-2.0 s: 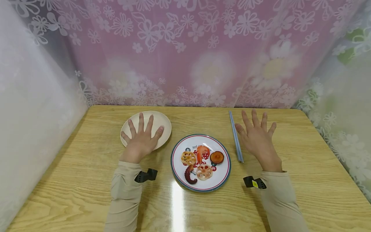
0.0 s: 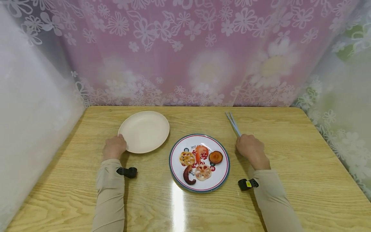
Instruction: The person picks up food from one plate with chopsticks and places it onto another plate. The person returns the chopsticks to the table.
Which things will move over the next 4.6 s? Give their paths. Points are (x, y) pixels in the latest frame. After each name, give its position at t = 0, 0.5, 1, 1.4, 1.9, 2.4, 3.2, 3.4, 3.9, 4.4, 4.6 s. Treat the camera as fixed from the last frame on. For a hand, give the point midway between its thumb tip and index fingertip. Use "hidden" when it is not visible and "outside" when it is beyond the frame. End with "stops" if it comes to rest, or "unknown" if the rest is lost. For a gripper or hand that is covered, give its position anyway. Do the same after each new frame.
pair of blue chopsticks: (239, 135) (240, 129) (231, 130) (245, 129) (253, 127) (250, 130) (227, 137) (224, 140) (221, 141) stops
right hand: (245, 142) (239, 133) (225, 140) (239, 124) (251, 126) (237, 131) (217, 140) (214, 142) (212, 145) stops

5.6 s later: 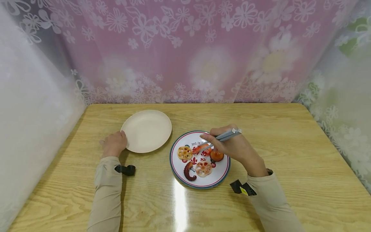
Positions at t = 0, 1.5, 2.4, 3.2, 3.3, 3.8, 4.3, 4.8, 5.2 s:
pair of blue chopsticks: (219, 139) (221, 138) (220, 136) (233, 129) (234, 130) (233, 129) (232, 129) (226, 129) (219, 131)
right hand: (213, 143) (215, 138) (210, 138) (226, 127) (228, 126) (229, 124) (230, 125) (218, 127) (212, 131)

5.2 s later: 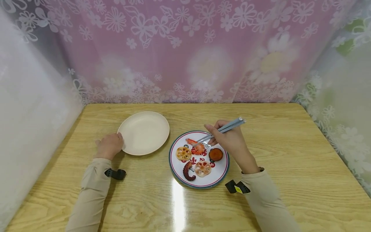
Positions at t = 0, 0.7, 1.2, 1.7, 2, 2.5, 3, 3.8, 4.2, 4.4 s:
pair of blue chopsticks: (219, 131) (221, 130) (216, 129) (195, 133) (187, 134) (171, 136) (159, 139) (158, 141) (167, 138) (175, 135)
orange shrimp: (197, 146) (190, 141) (183, 137) (163, 138) (156, 134) (145, 134) (137, 136) stops
right hand: (211, 131) (214, 125) (209, 124) (191, 127) (184, 127) (170, 130) (159, 134) (154, 135) (165, 132) (171, 129)

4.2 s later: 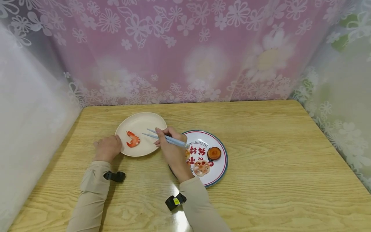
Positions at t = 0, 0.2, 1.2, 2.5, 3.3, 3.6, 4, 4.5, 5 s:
pair of blue chopsticks: (164, 138) (172, 135) (204, 137) (199, 136) (200, 127) (196, 125) (193, 122) (185, 118) (175, 120)
yellowish lotus root slice: (187, 154) (187, 154) (187, 154) (182, 153) (173, 135) (170, 132) (167, 128) (160, 123) (153, 124)
right hand: (161, 133) (167, 130) (197, 139) (194, 136) (193, 124) (189, 121) (186, 120) (179, 116) (170, 117)

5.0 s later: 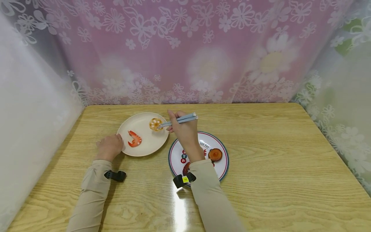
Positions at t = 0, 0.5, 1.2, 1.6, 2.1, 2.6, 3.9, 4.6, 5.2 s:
pair of blue chopsticks: (178, 121) (168, 124) (163, 127) (163, 128) (166, 128) (170, 126) (201, 128) (225, 136) (238, 143)
yellowish lotus root slice: (156, 124) (149, 125) (144, 127) stops
right hand: (172, 117) (163, 119) (158, 124) (158, 124) (161, 123) (164, 122) (195, 131) (217, 139) (227, 143)

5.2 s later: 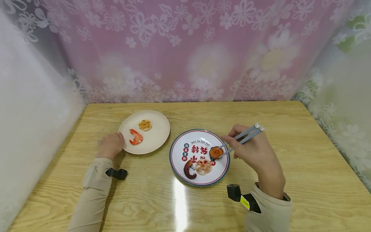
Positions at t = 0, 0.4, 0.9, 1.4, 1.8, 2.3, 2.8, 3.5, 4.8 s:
pair of blue chopsticks: (239, 140) (237, 140) (238, 139) (243, 139) (239, 141) (242, 139) (243, 139) (242, 139) (210, 132)
round orange-brown mushroom: (216, 153) (215, 153) (216, 155) (216, 156) (213, 151) (215, 147) (214, 148) (205, 146) (176, 132)
right hand: (228, 141) (226, 140) (230, 138) (232, 139) (229, 143) (232, 139) (234, 136) (236, 136) (208, 127)

